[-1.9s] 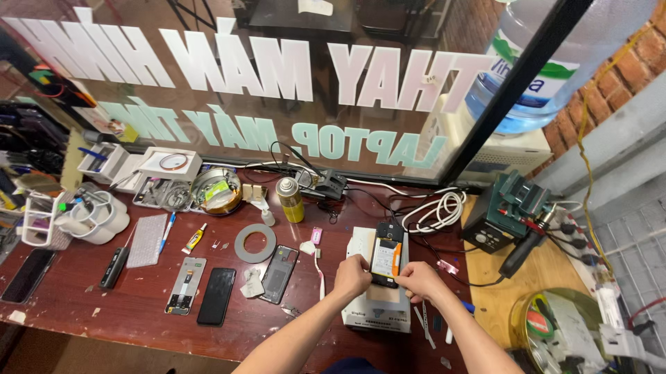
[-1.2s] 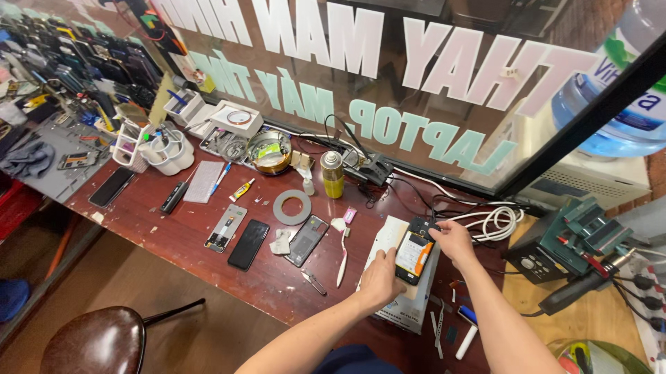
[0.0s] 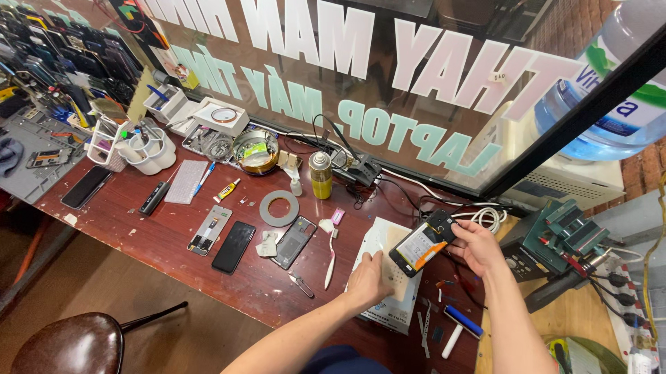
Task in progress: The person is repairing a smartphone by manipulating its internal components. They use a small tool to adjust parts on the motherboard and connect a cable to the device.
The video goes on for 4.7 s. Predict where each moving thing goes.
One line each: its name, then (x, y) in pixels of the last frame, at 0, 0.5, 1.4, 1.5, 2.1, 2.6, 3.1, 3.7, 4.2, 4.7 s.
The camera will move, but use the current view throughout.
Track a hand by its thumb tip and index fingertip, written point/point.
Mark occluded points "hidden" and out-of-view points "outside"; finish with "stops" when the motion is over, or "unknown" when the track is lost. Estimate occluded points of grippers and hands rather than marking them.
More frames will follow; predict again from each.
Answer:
opened smartphone with orange-labelled battery: (423, 244) (395, 264) (386, 267) stops
small silver precision screwdriver: hidden hidden hidden hidden (421, 302) (448, 289) (453, 294) (451, 282) (446, 281) (438, 261)
left hand: (386, 291)/(379, 256) (375, 275)/(367, 263) (334, 272)/(336, 270) (337, 272)/(338, 270) (332, 264)/(331, 265) (366, 239)/(370, 236) (363, 232)/(364, 233) (369, 232)/(369, 230) (369, 238)/(368, 237) (371, 231)/(373, 223)
right hand: (455, 225)/(449, 223) (411, 239)/(410, 236) (429, 309)/(430, 304) (411, 326)/(418, 320) (420, 313)/(428, 311) (447, 290)/(453, 287) (452, 300)/(459, 298) (451, 288)/(456, 285) (446, 286)/(450, 281) (445, 259)/(446, 255)

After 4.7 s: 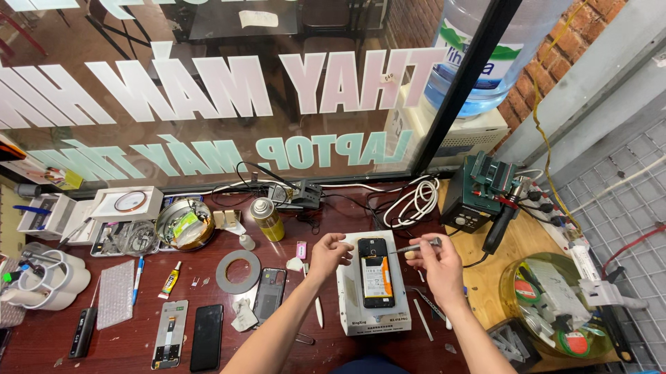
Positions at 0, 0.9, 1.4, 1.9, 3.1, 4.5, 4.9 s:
small silver precision screwdriver: (419, 246) (387, 239) (387, 241) (383, 233) (373, 245) (375, 239) (377, 240)
left hand: (346, 245)/(344, 237) (347, 242)/(352, 236) (350, 243)/(355, 235) (359, 244)/(362, 237) (356, 265)/(374, 238) (344, 266)/(346, 257) (344, 265)/(345, 257)
right hand: (424, 242)/(422, 237) (394, 235)/(393, 223) (394, 237)/(392, 224) (389, 226)/(388, 219) (374, 246)/(373, 236) stops

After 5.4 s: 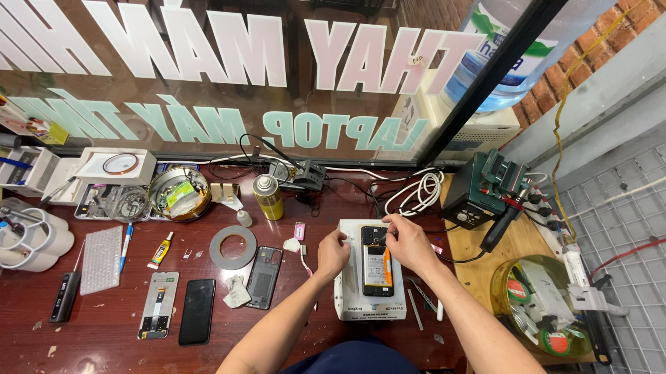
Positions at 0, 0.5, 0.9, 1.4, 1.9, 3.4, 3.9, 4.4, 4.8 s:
left hand: (347, 244)/(345, 237) (345, 244)/(346, 239) (342, 243)/(345, 239) (348, 246)/(349, 242) (345, 244)/(346, 239) (354, 234)/(354, 224) (355, 233)/(357, 223) (355, 235)/(358, 227) (360, 241)/(365, 228)
right hand: (389, 233)/(386, 220) (389, 234)/(386, 219) (388, 236)/(385, 221) (384, 239)/(380, 231) (378, 232)/(375, 225) (389, 224)/(388, 210) (387, 224)/(387, 210) (386, 226)/(385, 211) (382, 232)/(374, 214)

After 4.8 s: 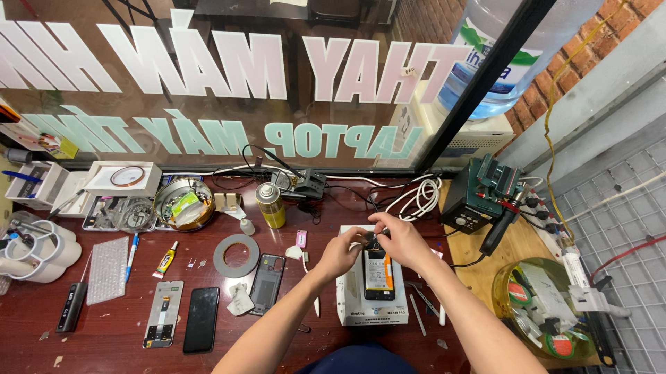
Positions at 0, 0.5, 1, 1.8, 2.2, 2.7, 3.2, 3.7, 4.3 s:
small silver precision screwdriver: (374, 232) (367, 233) (365, 233) hidden hidden hidden hidden (386, 221) (387, 223)
left hand: (360, 246)/(365, 233) (352, 256)/(367, 235) (344, 247)/(347, 225) (348, 251)/(348, 250) (344, 244)/(342, 243) (340, 232)/(341, 228) (344, 233)/(340, 227) (355, 229)/(356, 223) (356, 229)/(358, 223)
right hand: (381, 236)/(373, 219) (377, 240)/(366, 225) (367, 241)/(364, 230) (368, 243)/(368, 238) (368, 236)/(366, 229) (360, 231)/(364, 224) (366, 230)/(367, 220) (389, 218)/(385, 205) (392, 218)/(388, 204)

